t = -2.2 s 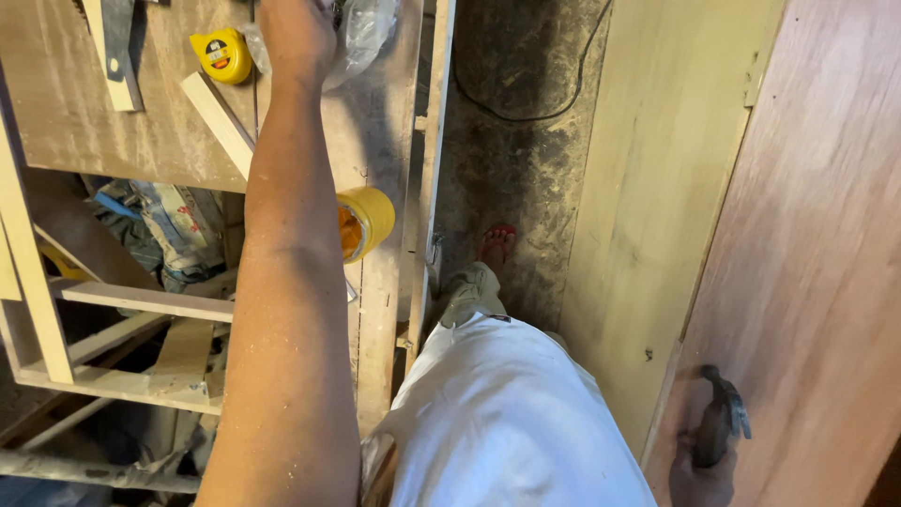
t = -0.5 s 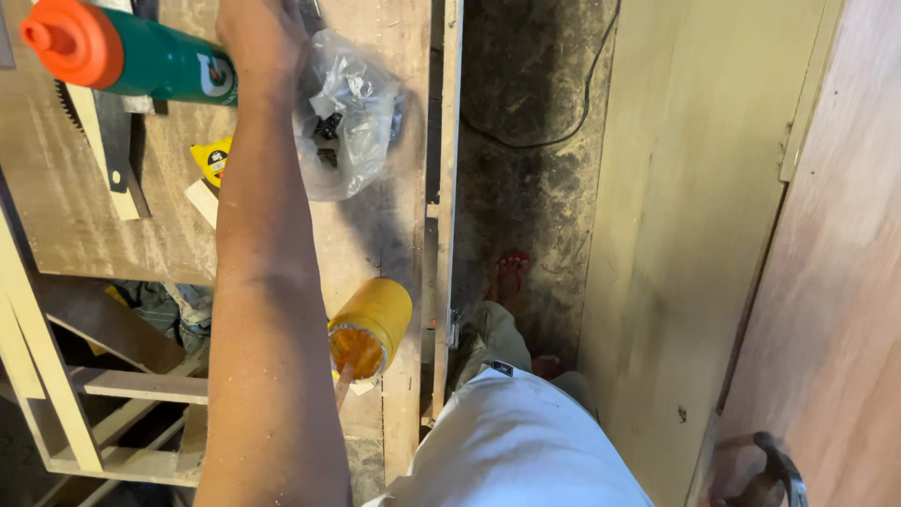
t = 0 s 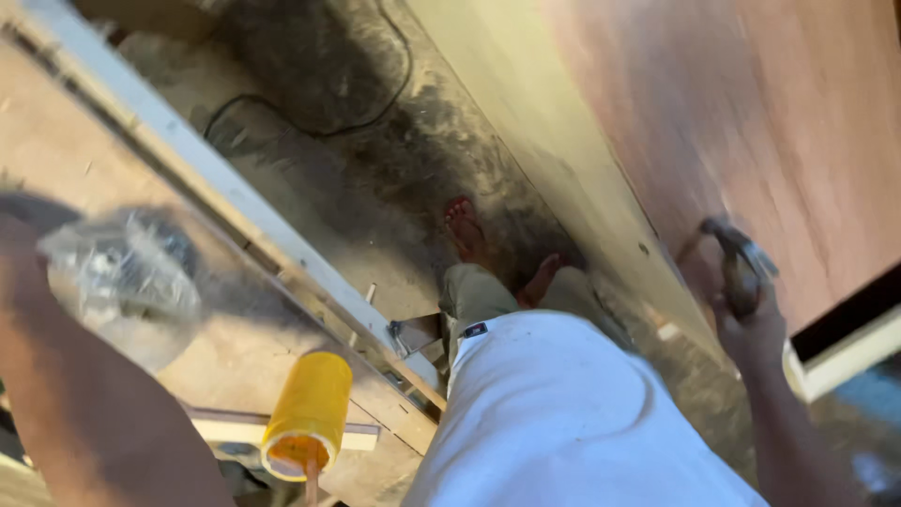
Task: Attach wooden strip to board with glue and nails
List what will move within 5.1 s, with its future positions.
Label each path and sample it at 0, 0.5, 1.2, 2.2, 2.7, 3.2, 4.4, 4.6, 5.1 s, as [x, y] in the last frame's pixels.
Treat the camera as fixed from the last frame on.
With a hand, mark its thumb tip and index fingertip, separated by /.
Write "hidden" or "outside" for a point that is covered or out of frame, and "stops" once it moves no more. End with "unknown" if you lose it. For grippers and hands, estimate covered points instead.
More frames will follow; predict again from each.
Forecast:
claw hammer with wooden handle: [741, 273] [748, 273] [846, 400] [826, 362] [814, 372] [805, 367] [826, 368] [813, 364] [823, 361]
right hand: [718, 306]/[755, 283] [731, 310]/[757, 273] [815, 428]/[826, 431] [821, 404]/[825, 394] [820, 416]/[821, 390] [821, 417]/[833, 379] [846, 421]/[858, 387] [838, 419]/[845, 385] [848, 421]/[850, 381]

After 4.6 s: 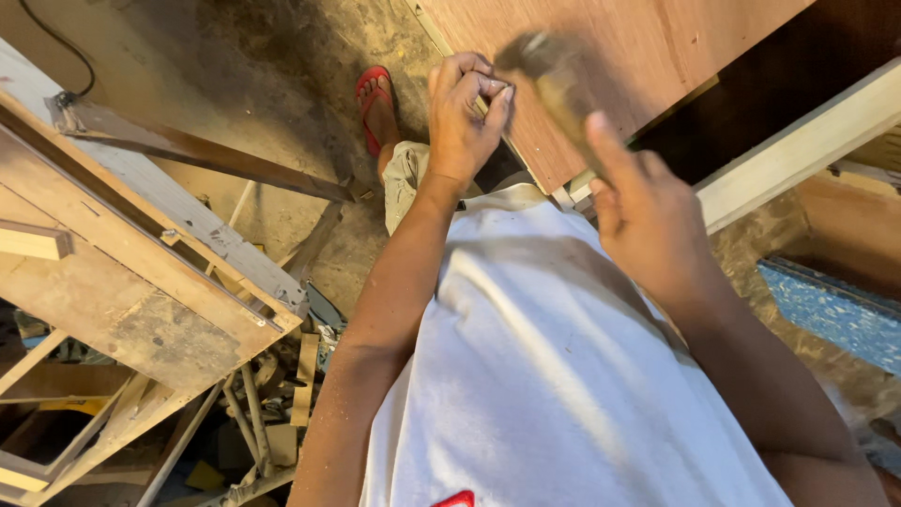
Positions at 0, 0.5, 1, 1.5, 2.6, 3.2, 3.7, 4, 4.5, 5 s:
claw hammer with wooden handle: [566, 101] [578, 94] [583, 110] [553, 114] [576, 135] [579, 166] [587, 174] [586, 175] [595, 167] [586, 134]
left hand: [506, 103]/[497, 108] [503, 98]/[498, 102] [430, 8]/[430, 8] outside [429, 0]/[430, 6] outside outside outside [457, 24]/[462, 21] [454, 17]/[457, 13]
right hand: [606, 195]/[603, 128] [615, 194]/[612, 122] [603, 207]/[616, 134] [593, 203]/[585, 129] [587, 204]/[593, 164] [591, 232]/[596, 186] [588, 243]/[604, 195] [585, 241]/[604, 191] [604, 235]/[616, 182] [591, 211]/[613, 144]

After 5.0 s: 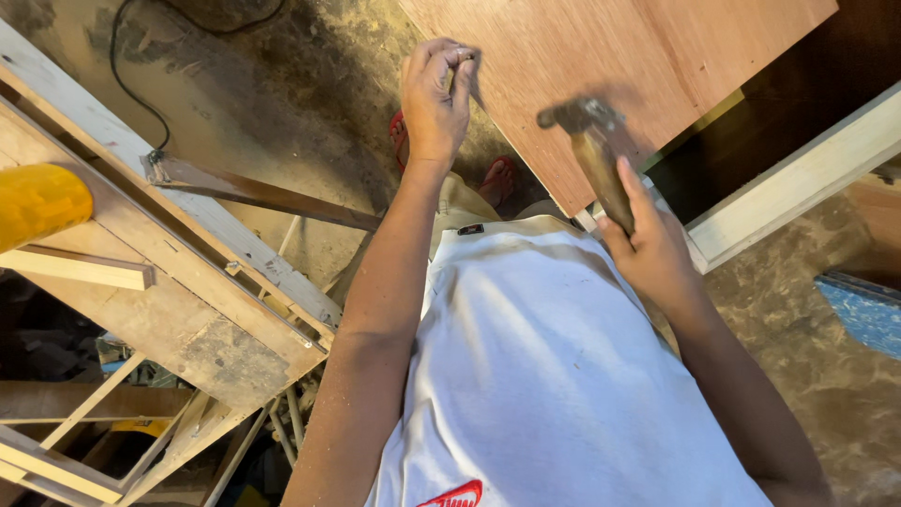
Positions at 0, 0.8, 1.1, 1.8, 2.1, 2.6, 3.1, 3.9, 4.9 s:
claw hammer with wooden handle: [595, 161] [506, 74] [514, 70] [506, 45] [507, 56] [511, 72] [519, 102] [614, 155] [465, 158]
left hand: [470, 69]/[473, 65] [462, 79]/[461, 80] [467, 74]/[464, 74] [476, 69]/[434, 29] [479, 72]/[434, 29] [499, 96]/[432, 28] [504, 96]/[435, 26] [463, 47]/outside [270, 278]/[260, 266]
right hand: [605, 229]/[621, 168] [560, 152]/[536, 76] [563, 144]/[549, 69] [557, 135]/[533, 58] [552, 141]/[533, 63] [557, 151]/[545, 78] [562, 168]/[547, 105] [606, 222]/[640, 173] [524, 194]/[500, 150]

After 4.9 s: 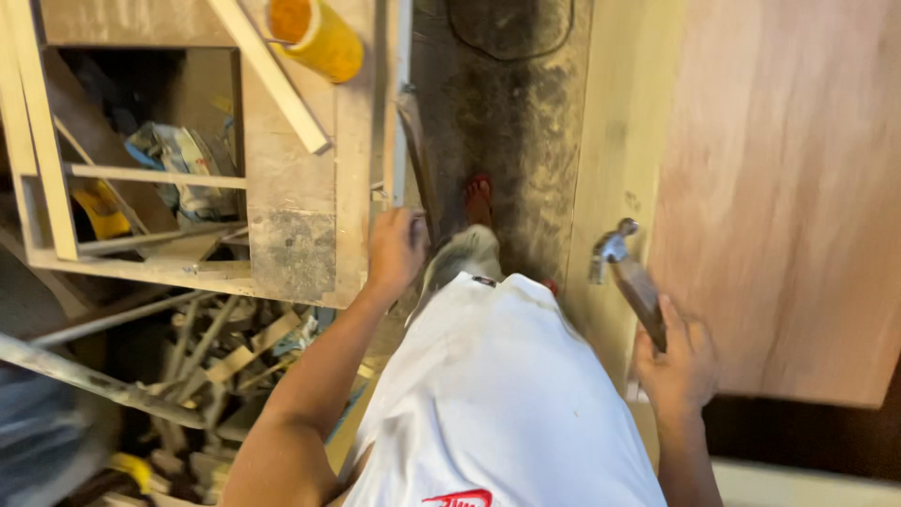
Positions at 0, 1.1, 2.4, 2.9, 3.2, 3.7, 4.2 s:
claw hammer with wooden handle: [636, 289] outside outside stops
short pale wooden strip: [268, 70] [268, 70] [268, 70] [268, 70] [271, 41] [263, 73] [236, 58]
left hand: [423, 234]/[428, 222] [291, 106]/[280, 102] unknown
right hand: [650, 343]/[668, 306] [383, 5]/outside [511, 95]/[507, 78] [520, 131]/[517, 115] [534, 158]/[536, 144] [557, 215]/[559, 202] [567, 224]/[567, 203]

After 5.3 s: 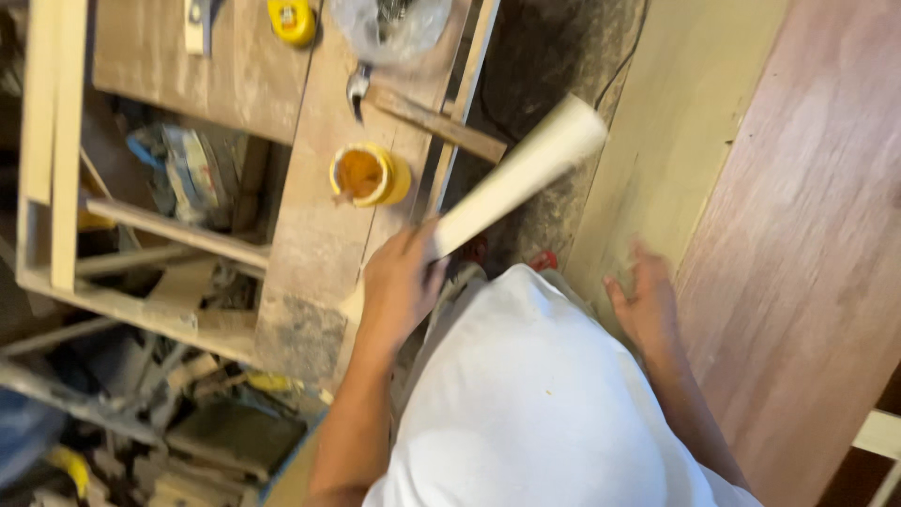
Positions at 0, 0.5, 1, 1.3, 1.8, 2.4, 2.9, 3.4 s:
short pale wooden strip: [493, 197] [526, 250] [540, 210] [540, 210] [503, 242] [443, 213] [427, 50] [444, 37]
left hand: [446, 270]/[438, 233] [551, 267]/[555, 274] [557, 242]/[561, 227] [499, 222]/[448, 156] [461, 238]/[463, 218] [390, 209]/[356, 174] [374, 102]/[321, 95] [399, 92]/[352, 112]
right hand: [610, 289]/[631, 263] [600, 308]/[614, 271] [585, 316]/[604, 288] [571, 310]/[581, 285] [553, 312]/[569, 283] [523, 275]/[532, 245] outside outside

